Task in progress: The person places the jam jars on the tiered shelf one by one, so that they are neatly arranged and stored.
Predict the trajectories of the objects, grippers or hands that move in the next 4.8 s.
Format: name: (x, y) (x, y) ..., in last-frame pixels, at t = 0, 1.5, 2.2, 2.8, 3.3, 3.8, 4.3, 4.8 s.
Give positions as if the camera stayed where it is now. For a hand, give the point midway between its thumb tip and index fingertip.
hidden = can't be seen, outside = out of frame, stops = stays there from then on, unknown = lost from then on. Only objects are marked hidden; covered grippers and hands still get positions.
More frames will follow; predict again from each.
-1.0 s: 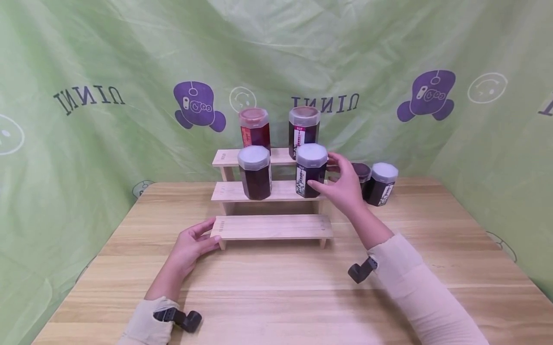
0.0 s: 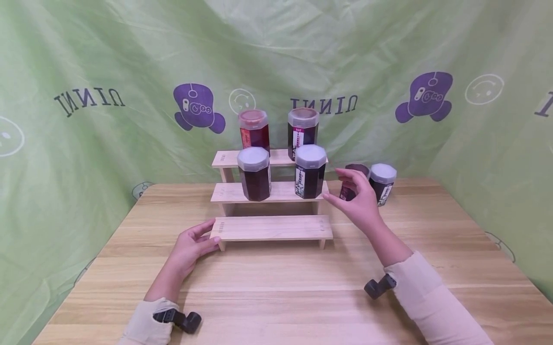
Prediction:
right hand: (332, 184) (369, 195) (375, 193) (382, 186) (389, 178) stops

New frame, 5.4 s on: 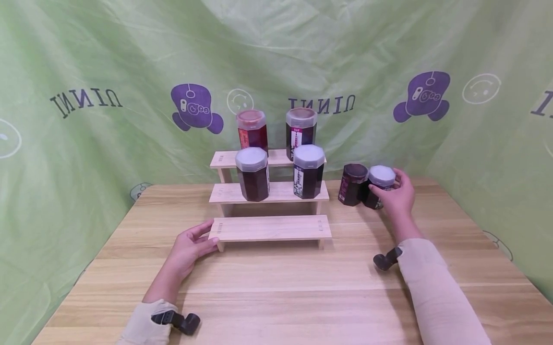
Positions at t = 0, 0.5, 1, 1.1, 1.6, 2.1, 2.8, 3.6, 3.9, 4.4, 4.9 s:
dark jam jar with white lid: (378, 188) (377, 192) (376, 195) (374, 196) (369, 198) (364, 199) (358, 203) (348, 206) (342, 208) (328, 211) (309, 211)
right hand: (386, 177) (386, 181) (385, 186) (384, 186) (377, 188) (372, 190) (365, 194) (354, 197) (348, 198) (333, 202) (313, 202)

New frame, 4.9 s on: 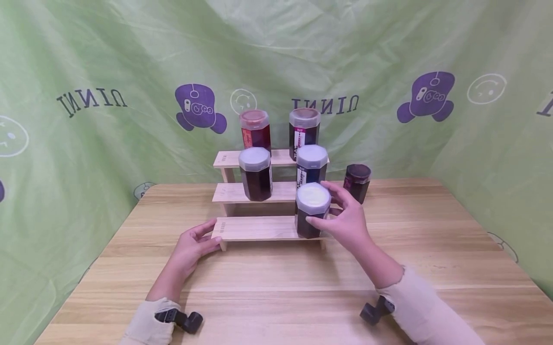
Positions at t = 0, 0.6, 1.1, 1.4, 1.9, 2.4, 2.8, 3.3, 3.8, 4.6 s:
dark jam jar with white lid: (312, 211) (289, 212) (273, 214) (267, 213) (260, 213) (254, 213) stops
right hand: (316, 202) (291, 203) (273, 206) (267, 205) (260, 205) (255, 204) (261, 211) (274, 218) (290, 224) (315, 223)

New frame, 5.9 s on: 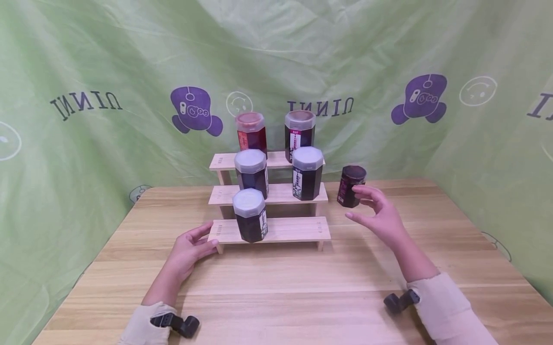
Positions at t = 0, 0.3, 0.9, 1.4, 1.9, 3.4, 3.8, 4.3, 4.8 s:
jam jar with dark purple lid: (351, 187) (351, 187) (351, 187) (351, 187) (352, 187) (353, 198) (354, 202) (354, 206) (351, 208)
right hand: (352, 202) (356, 195) (362, 185) (364, 180) (360, 176) (359, 187) (361, 192) (360, 196) (358, 197)

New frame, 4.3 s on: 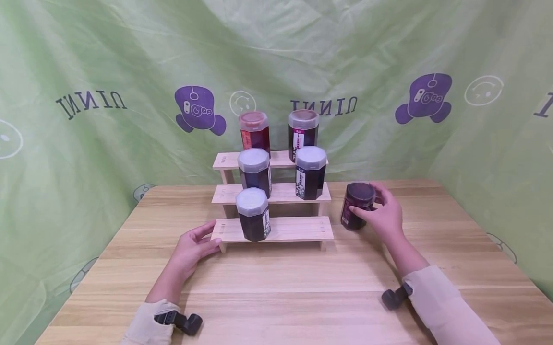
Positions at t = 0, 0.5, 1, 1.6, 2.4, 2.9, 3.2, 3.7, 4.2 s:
jam jar with dark purple lid: (357, 206) (354, 208) (352, 208) (340, 212) (318, 215) (313, 213) stops
right hand: (364, 196) (361, 197) (357, 197) (345, 202) (321, 204) (317, 202) (316, 203) (322, 206) (336, 210)

